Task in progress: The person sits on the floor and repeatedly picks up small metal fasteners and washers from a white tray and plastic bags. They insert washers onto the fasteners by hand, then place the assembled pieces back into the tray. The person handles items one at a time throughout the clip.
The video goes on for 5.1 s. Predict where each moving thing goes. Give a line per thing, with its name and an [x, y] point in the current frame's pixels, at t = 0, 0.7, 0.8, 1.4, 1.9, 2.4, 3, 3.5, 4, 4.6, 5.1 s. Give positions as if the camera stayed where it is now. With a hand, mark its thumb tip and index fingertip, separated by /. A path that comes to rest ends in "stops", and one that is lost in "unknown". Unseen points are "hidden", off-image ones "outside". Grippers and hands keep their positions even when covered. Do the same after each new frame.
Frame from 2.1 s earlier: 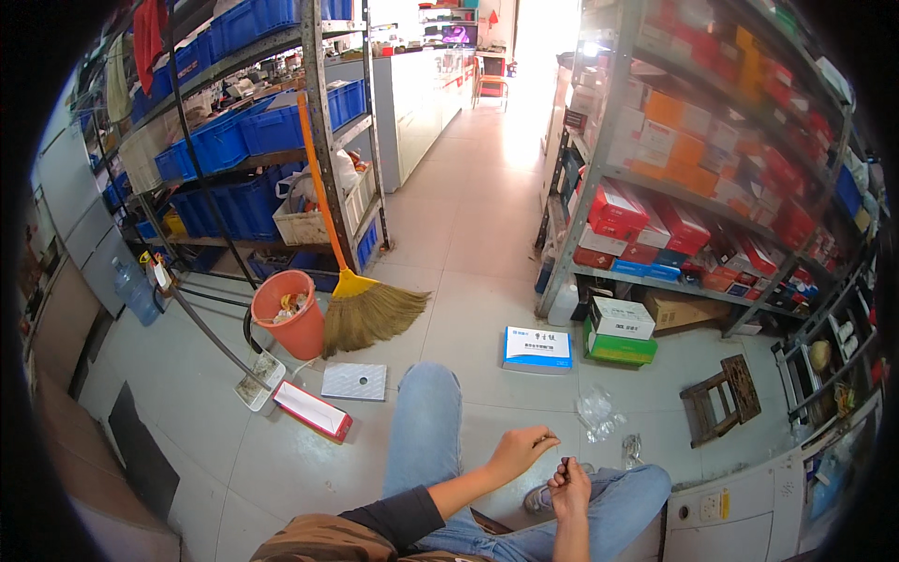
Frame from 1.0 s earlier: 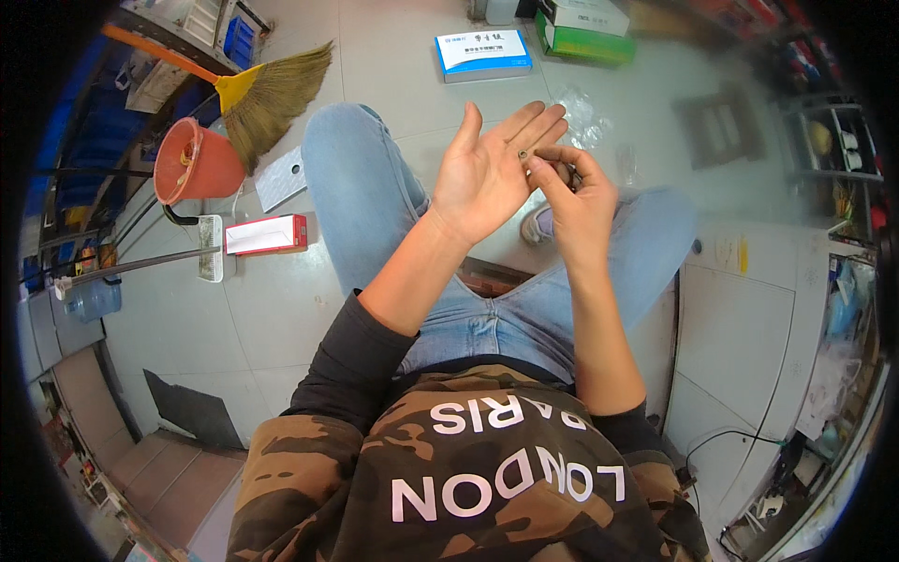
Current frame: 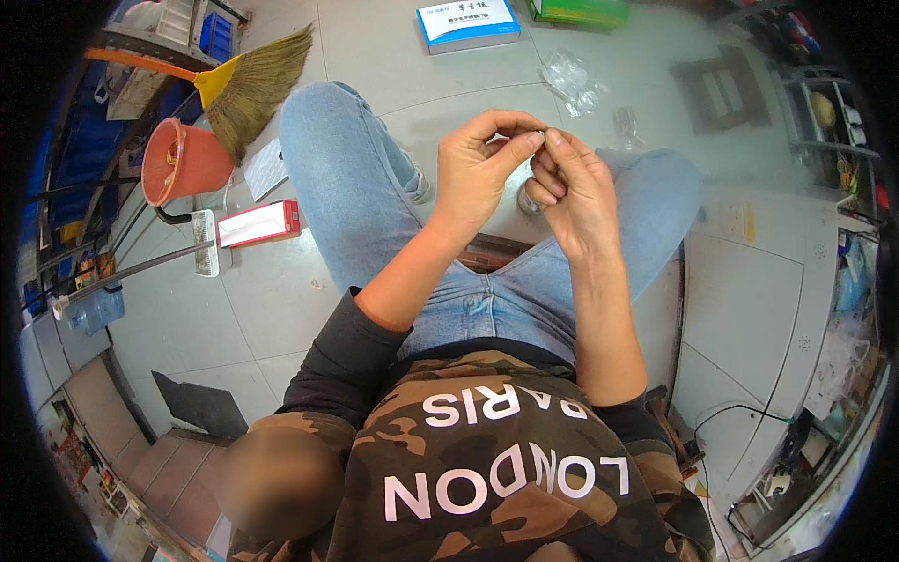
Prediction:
small metal ring washer: [542, 132] [539, 139] [542, 141] [543, 138] [543, 136] [560, 151] [568, 164] stops
short silver screw: hidden [536, 155] [538, 158] [553, 150] [565, 153] [577, 156] [572, 160] [568, 164] stops
left hand: [537, 138]/[539, 122] [527, 133]/[533, 132] [529, 137]/[537, 134] [523, 125]/[545, 135] [535, 137]/[552, 130] [551, 151]/[561, 144] [558, 167]/[565, 156] [555, 161]/[562, 153] [553, 159]/[561, 152] [546, 158]/[554, 157] [549, 167]/[555, 156]
right hand: [554, 133]/[538, 134] [545, 148]/[543, 145] [547, 147]/[545, 146] [561, 154]/[557, 150] [574, 151]/[550, 142] [602, 148]/[586, 136] [584, 158]/[581, 152] [587, 158]/[570, 158] [581, 157]/[566, 159] [568, 166]/[558, 163] [577, 162]/[560, 162]

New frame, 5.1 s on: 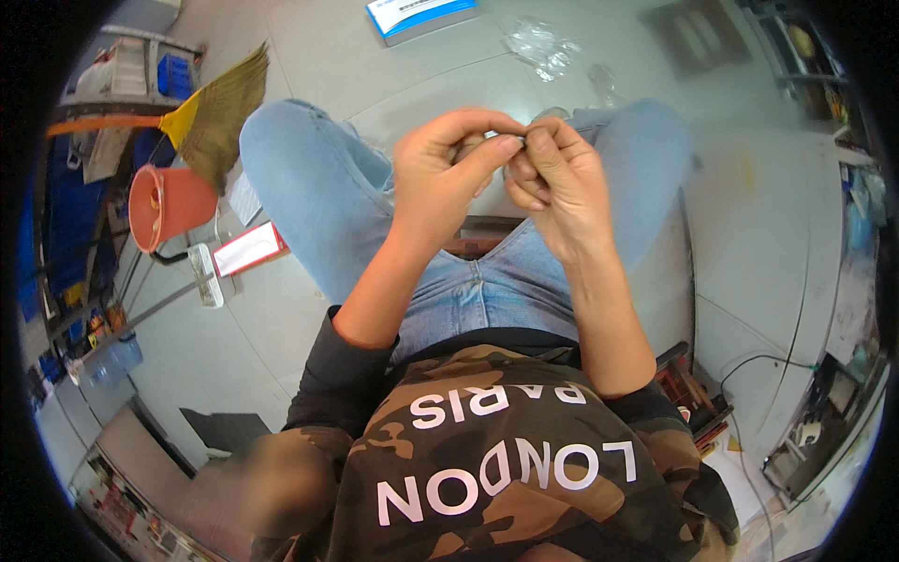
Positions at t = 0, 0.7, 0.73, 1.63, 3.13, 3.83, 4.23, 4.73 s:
small metal ring washer: [523, 139] [595, 108] [600, 103] [629, 152] [613, 123] stops
short silver screw: [521, 139] [593, 109] [598, 105] [591, 137] hidden hidden hidden hidden
brass rod fastener: hidden hidden hidden [594, 142] [608, 118] stops
left hand: [507, 143]/[512, 129] [569, 101]/[579, 91] [576, 97]/[584, 85] [591, 137]/[590, 136] [603, 110]/[599, 111] stops
right hand: [534, 131]/[517, 135] [630, 123]/[595, 112] [634, 119]/[601, 108] [635, 154]/[630, 163] [614, 124]/[614, 122] stops

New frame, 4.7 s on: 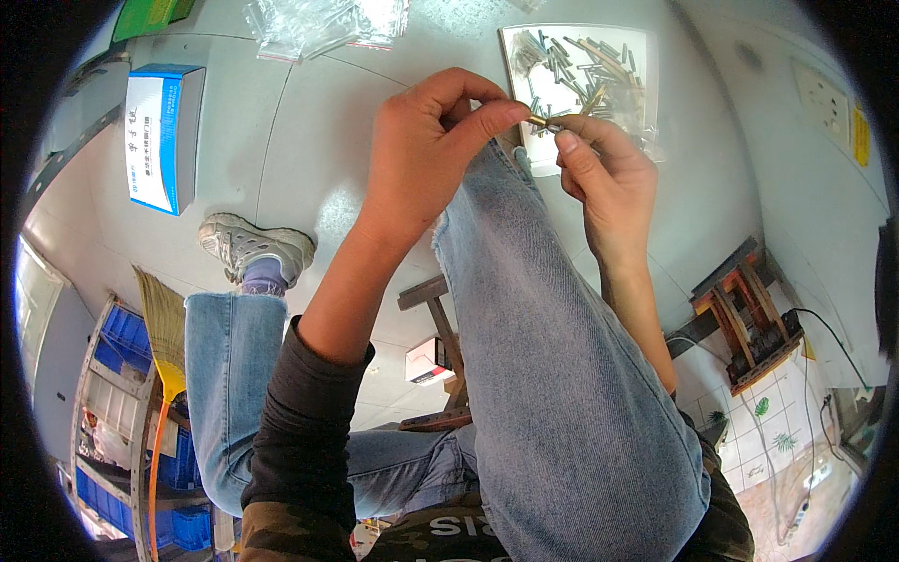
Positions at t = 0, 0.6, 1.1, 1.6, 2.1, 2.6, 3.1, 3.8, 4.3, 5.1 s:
small metal ring washer: [553, 128] [629, 135] [588, 142] hidden hidden hidden hidden hidden hidden hidden
silver metal sleeve: hidden hidden hidden hidden hidden [592, 64] [576, 99] [568, 85] [612, 86] [567, 110]
left hand: [510, 113]/[502, 101] [538, 105]/[528, 100] [531, 126]/[527, 121] [525, 148]/[529, 130] [452, 114]/[451, 104] [436, 101]/[435, 95] [551, 73]/[551, 68] [536, 87]/[536, 76] [531, 77]/[526, 67] [483, 75]/[481, 69]
right hand: [557, 135]/[554, 121] [635, 137]/[625, 137] [595, 146]/[589, 146] [542, 148]/[528, 150] [563, 109]/[564, 103] [586, 67]/[594, 58] [573, 103]/[563, 94] [580, 99]/[562, 86] [627, 90]/[603, 72] [574, 109]/[570, 116]

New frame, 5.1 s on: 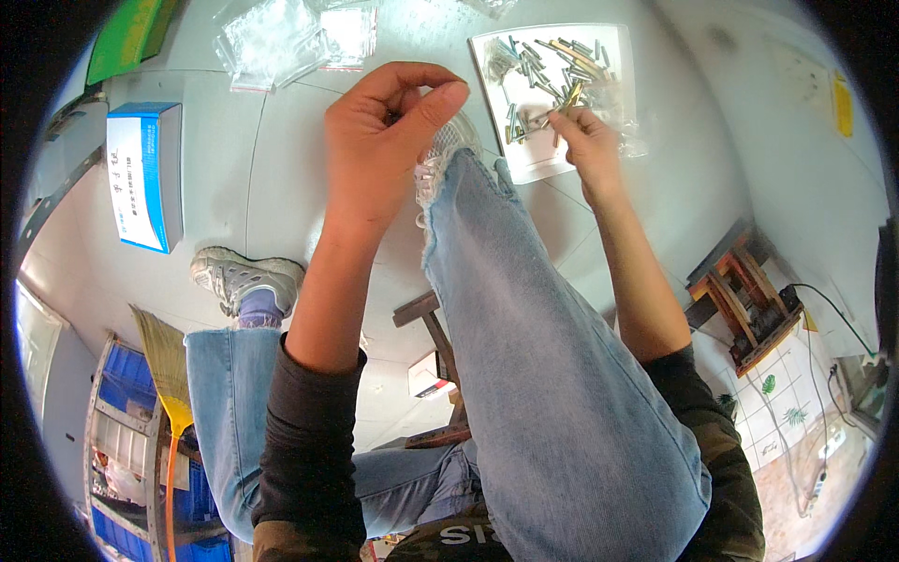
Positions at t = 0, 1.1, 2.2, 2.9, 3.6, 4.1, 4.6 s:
silver metal sleeve: [545, 115] [532, 152] hidden hidden hidden hidden hidden
long silver bolt: hidden hidden hidden [570, 90] [546, 113] [546, 120] [549, 121]
left hand: [454, 93]/[452, 87] [515, 140]/[518, 129] [485, 126]/[485, 112] [494, 121]/[494, 109] [523, 122]/[520, 102] [513, 127]/[515, 107] [516, 126]/[519, 105]
right hand: [551, 113]/[548, 120] [533, 127]/[517, 143] [564, 98]/[571, 96] [561, 92]/[567, 90] [571, 117]/[568, 102] [564, 132]/[567, 117] [557, 133]/[567, 123]

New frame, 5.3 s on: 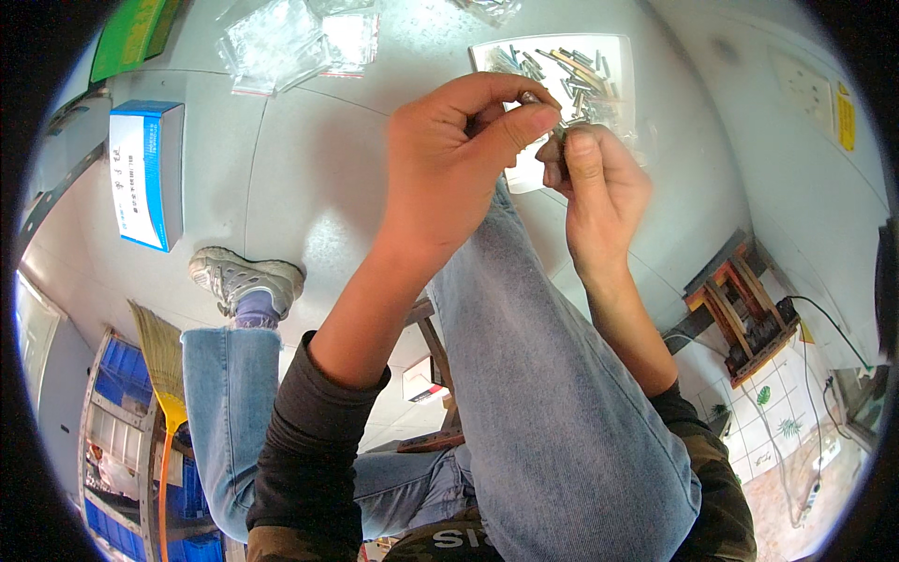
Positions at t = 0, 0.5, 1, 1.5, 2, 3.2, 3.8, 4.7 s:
long silver bolt: [545, 114] [533, 113] [523, 110] [524, 118] [480, 144] [457, 157] [457, 141] [500, 131]
left hand: [534, 114]/[533, 105] [526, 107]/[528, 101] [513, 102]/[518, 98] [514, 108]/[515, 105] [475, 137]/[476, 131] [457, 155]/[457, 149] [458, 128]/[469, 150] [470, 135]/[475, 123]
right hand: [573, 129]/[545, 146] [577, 105]/[548, 169] [568, 110]/[546, 144] [559, 118]/[532, 150] [508, 146]/[486, 168] [487, 157]/[469, 176] [503, 117]/[516, 113] [536, 138]/[538, 128]

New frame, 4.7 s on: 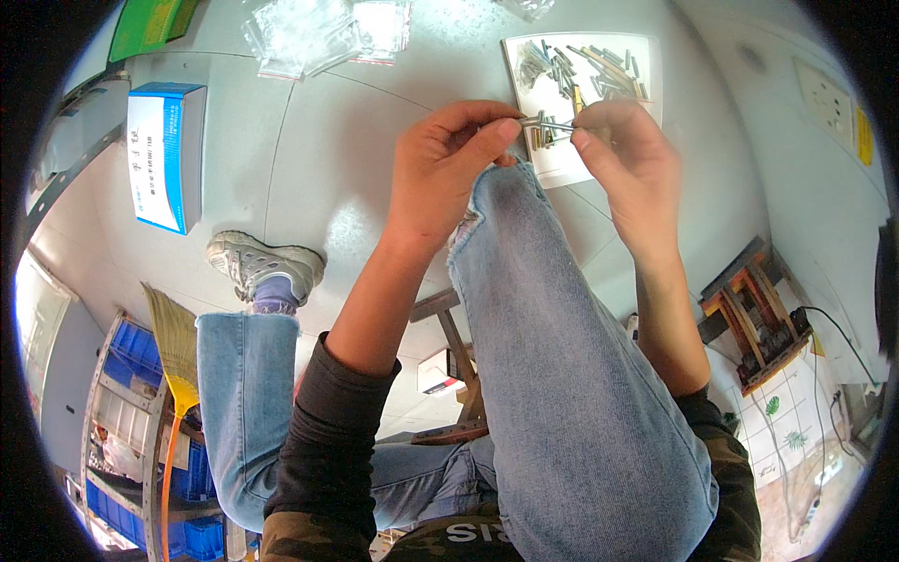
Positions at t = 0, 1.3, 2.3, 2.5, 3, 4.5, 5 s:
long silver bolt: [539, 124] [534, 137] [539, 141] [523, 127] [527, 133] [507, 142] [495, 95]
left hand: [509, 126]/[514, 115] [525, 114]/[516, 156] [535, 132]/[522, 144] [526, 135]/[524, 122] [525, 138]/[522, 124] [507, 144]/[502, 135] [383, 87]/[426, 85]
right hand: [575, 133]/[577, 123] [564, 153]/[571, 138] [565, 144]/[574, 143] [562, 137]/[565, 147] [556, 146]/[564, 147] [537, 141]/[537, 152] [497, 104]/[491, 118]

